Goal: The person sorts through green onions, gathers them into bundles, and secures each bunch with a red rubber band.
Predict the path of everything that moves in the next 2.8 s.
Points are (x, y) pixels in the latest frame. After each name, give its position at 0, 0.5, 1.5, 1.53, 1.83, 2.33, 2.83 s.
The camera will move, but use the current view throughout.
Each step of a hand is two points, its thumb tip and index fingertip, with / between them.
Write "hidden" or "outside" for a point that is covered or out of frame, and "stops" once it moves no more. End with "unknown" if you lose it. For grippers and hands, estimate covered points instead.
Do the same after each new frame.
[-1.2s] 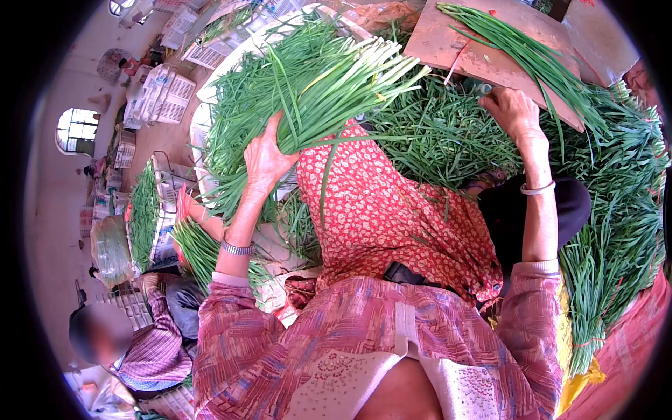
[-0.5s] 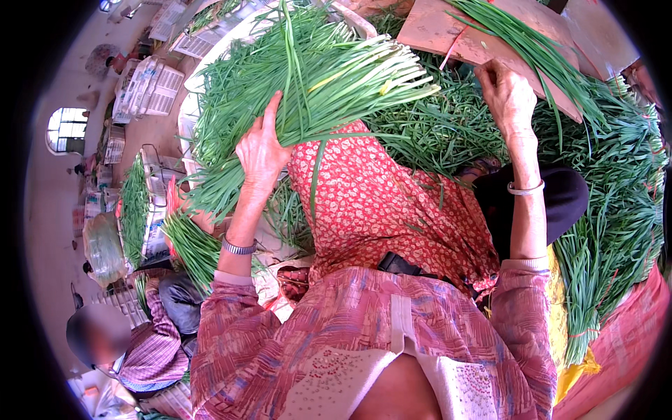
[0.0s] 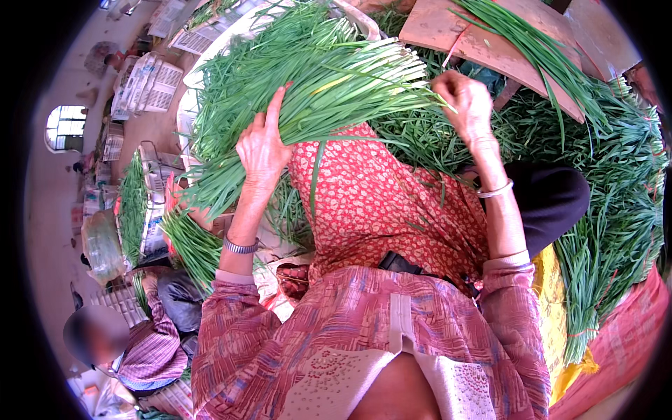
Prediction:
large bunch of green onions: (313, 103) (312, 104) (316, 112) (316, 112) (312, 115) (323, 116) (322, 119)
yellowed onion leaf: (331, 84) (332, 84) (332, 97) (332, 97) (342, 93) hidden hidden
right hand: (438, 83)/(439, 84) (392, 92)/(390, 92) (507, 101)/(512, 97) (498, 90)/(502, 84) (372, 83)/(370, 75) (488, 86)/(490, 78) (368, 52)/(371, 47)

